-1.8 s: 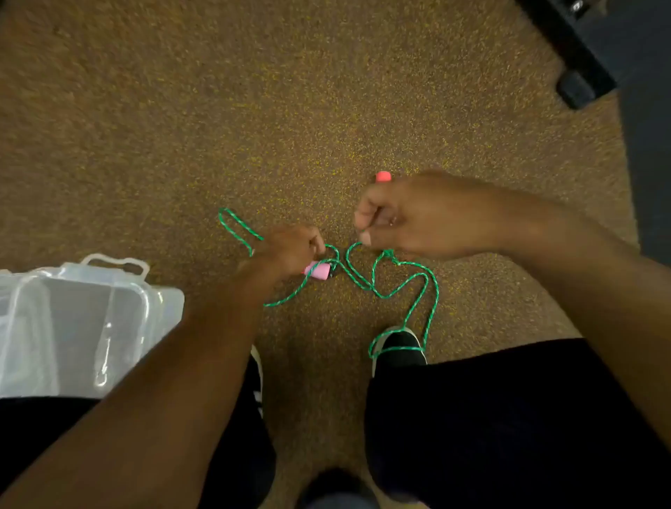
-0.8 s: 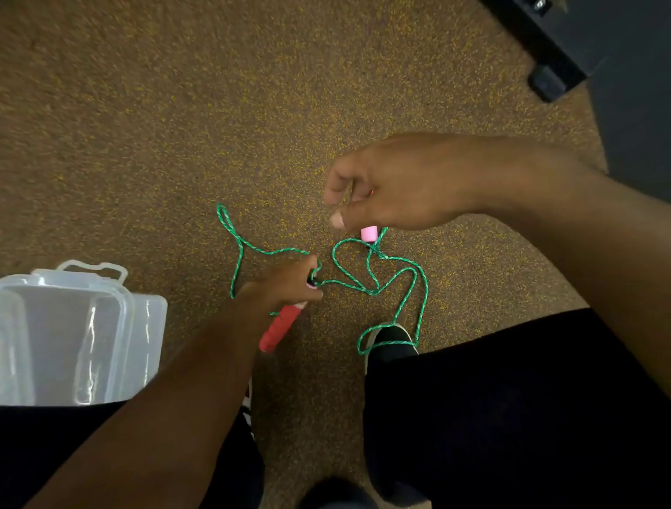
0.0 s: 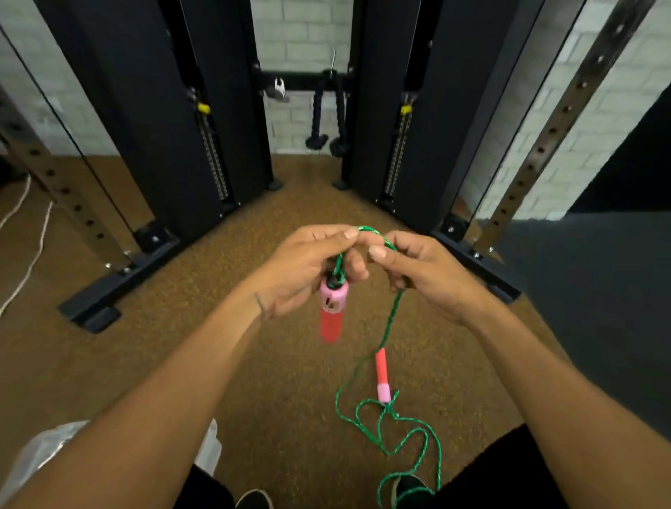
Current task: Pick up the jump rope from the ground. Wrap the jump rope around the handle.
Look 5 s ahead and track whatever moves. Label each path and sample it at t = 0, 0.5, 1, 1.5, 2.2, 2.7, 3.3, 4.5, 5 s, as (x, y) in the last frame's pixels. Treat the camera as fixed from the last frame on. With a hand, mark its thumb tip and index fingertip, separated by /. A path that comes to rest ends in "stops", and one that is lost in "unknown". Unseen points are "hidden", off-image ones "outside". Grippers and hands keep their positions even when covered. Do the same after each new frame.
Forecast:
green jump rope with pink and red handles: (388, 325) (427, 184) (407, 202) (485, 251) (459, 277) (411, 172) (406, 136) (453, 263) (422, 265)
left hand: (354, 233)/(380, 243) (303, 216)/(310, 235) (372, 235)/(393, 202) (331, 200)/(328, 197) (376, 165)/(385, 181) (307, 163)/(300, 200) (299, 144)/(311, 174) (429, 181)/(435, 223) (407, 293)/(400, 313)
right hand: (372, 251)/(375, 263) (504, 169)/(509, 217) (412, 152)/(413, 190) (488, 108)/(499, 132) (412, 196)/(428, 221) (481, 176)/(499, 204) (481, 137)/(501, 163) (440, 149)/(445, 167) (590, 162)/(579, 168)

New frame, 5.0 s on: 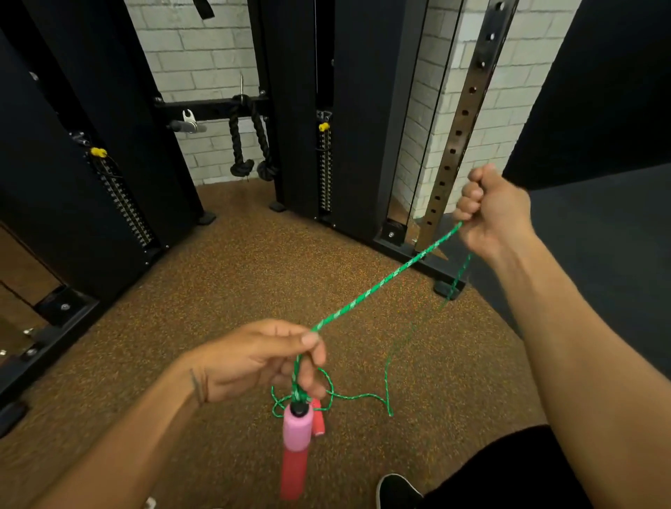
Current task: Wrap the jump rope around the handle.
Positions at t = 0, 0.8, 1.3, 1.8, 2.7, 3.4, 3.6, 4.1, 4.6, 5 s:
green jump rope with pink and red handles: (330, 319) (295, 340) (268, 312) (255, 306) (245, 314) (289, 337) (274, 341) (281, 315) (257, 314) (265, 345)
left hand: (327, 346)/(327, 366) (287, 257)/(321, 250) (265, 240)/(286, 224) (243, 242)/(253, 221) (248, 276)/(255, 235) (305, 281)/(330, 258) (305, 283)/(334, 265) (290, 272)/(301, 222) (271, 278)/(270, 227) (279, 312)/(317, 280)
right hand: (486, 169)/(476, 177) (316, 253)/(310, 280) (296, 303)/(304, 324) (280, 314)/(291, 331) (274, 311)/(279, 326) (313, 229)/(312, 249) (320, 224)/(316, 243) (291, 285)/(289, 305) (271, 310)/(292, 321) (284, 265)/(285, 274)

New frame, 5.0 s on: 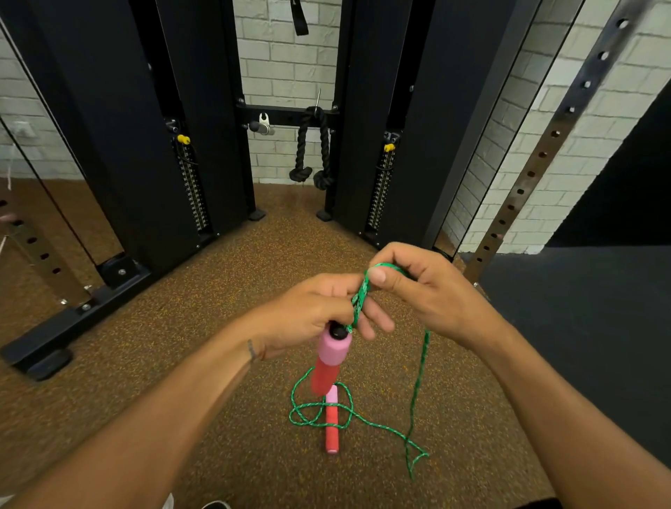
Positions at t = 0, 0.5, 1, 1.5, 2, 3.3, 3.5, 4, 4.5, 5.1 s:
green jump rope with pink and red handles: (334, 348) (328, 342) (333, 315) (326, 309) (344, 346) (327, 320) (330, 337) (340, 349) (336, 327) (322, 324)
left hand: (353, 318)/(394, 294) (369, 289)/(398, 284) (353, 285)/(362, 238) (341, 269)/(349, 235) (371, 305)/(388, 290) (338, 307)/(365, 245) (355, 318)/(377, 300) (378, 296)/(402, 288) (360, 270)/(384, 255) (344, 297)/(366, 252)
right hand: (367, 273)/(365, 283) (387, 253)/(382, 269) (358, 287)/(352, 308) (347, 300)/(346, 322) (382, 260)/(382, 269) (344, 319)/(352, 320) (353, 294)/(356, 295) (382, 255)/(378, 270) (358, 295)/(353, 314) (359, 307)/(362, 325)

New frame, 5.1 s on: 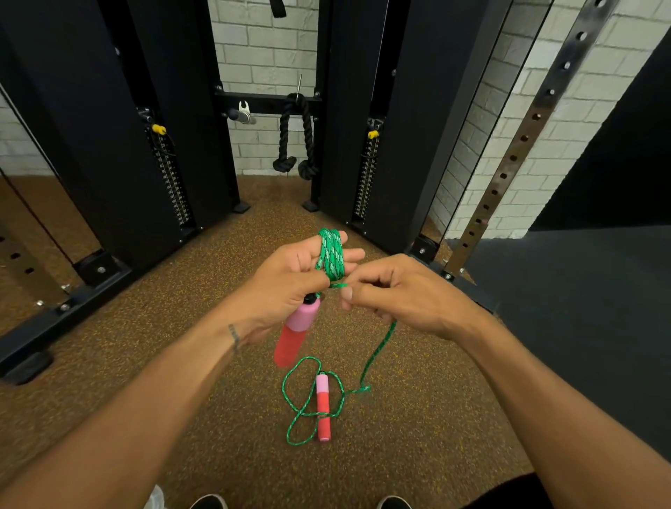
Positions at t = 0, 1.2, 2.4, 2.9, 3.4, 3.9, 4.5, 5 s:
green jump rope with pink and red handles: (304, 314) (307, 317) (303, 325) (300, 301) (262, 293) (332, 273) (322, 303) (307, 312)
left hand: (327, 285)/(348, 239) (343, 276)/(362, 235) (348, 263)/(375, 267) (323, 239)/(337, 214) (281, 232)/(289, 216) (347, 287)/(358, 276) (351, 278)/(362, 294) (345, 261)/(360, 245)
right hand: (342, 294)/(344, 312) (339, 286)/(335, 308) (367, 243)/(366, 262) (332, 289)/(321, 309) (293, 335)/(311, 339) (377, 226)/(362, 232) (356, 254)/(360, 273) (341, 275)/(325, 284)

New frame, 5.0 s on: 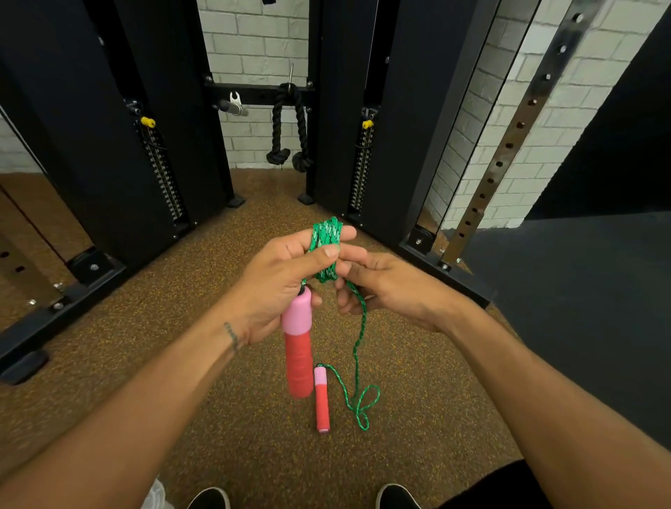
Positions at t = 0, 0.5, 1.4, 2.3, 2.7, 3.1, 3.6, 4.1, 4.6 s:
green jump rope with pink and red handles: (302, 304) (312, 268) (321, 285) (303, 306) (291, 300) (307, 279) (320, 298) (331, 301) (301, 307)
left hand: (339, 251)/(354, 234) (322, 245)/(339, 245) (346, 252)/(365, 259) (330, 261)/(344, 226) (322, 233)/(330, 223) (322, 253)/(338, 248) (344, 264)/(362, 279) (348, 280)/(372, 280) (335, 241)/(358, 236)
right hand: (336, 266)/(319, 275) (319, 285)/(322, 304) (355, 253)/(343, 266) (332, 291)/(330, 311) (326, 302)/(323, 317) (331, 281)/(321, 299) (347, 241)/(354, 258) (353, 237)/(348, 265) (338, 275)/(332, 295)

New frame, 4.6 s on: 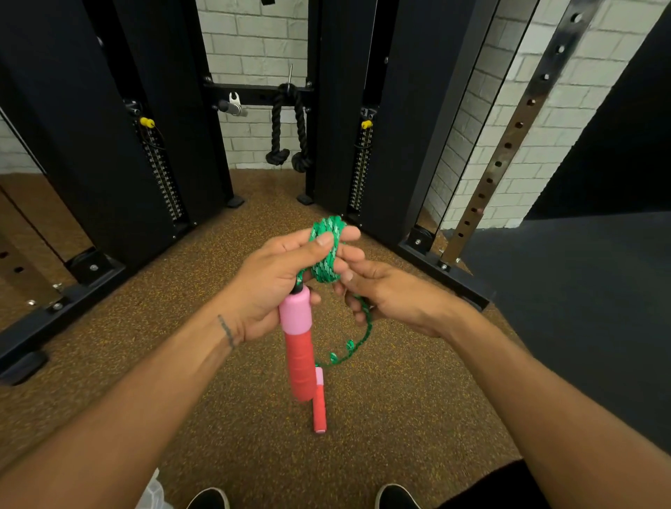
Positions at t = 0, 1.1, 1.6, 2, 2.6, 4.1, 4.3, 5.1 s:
green jump rope with pink and red handles: (300, 306) (341, 305) (336, 290) (328, 275) (317, 268) (338, 294) (328, 270) (337, 305)
left hand: (333, 240)/(357, 235) (352, 289)/(374, 279) (339, 259)/(373, 256) (327, 240)/(361, 237) (331, 297)/(349, 268) (349, 261)/(375, 263) (332, 234)/(359, 231) (350, 300)/(369, 288)
right hand: (337, 274)/(330, 295) (348, 244)/(353, 257) (346, 267)/(323, 272) (341, 265)/(336, 286) (317, 284)/(326, 311) (346, 269)/(325, 274) (336, 274)/(332, 296) (345, 260)/(353, 262)

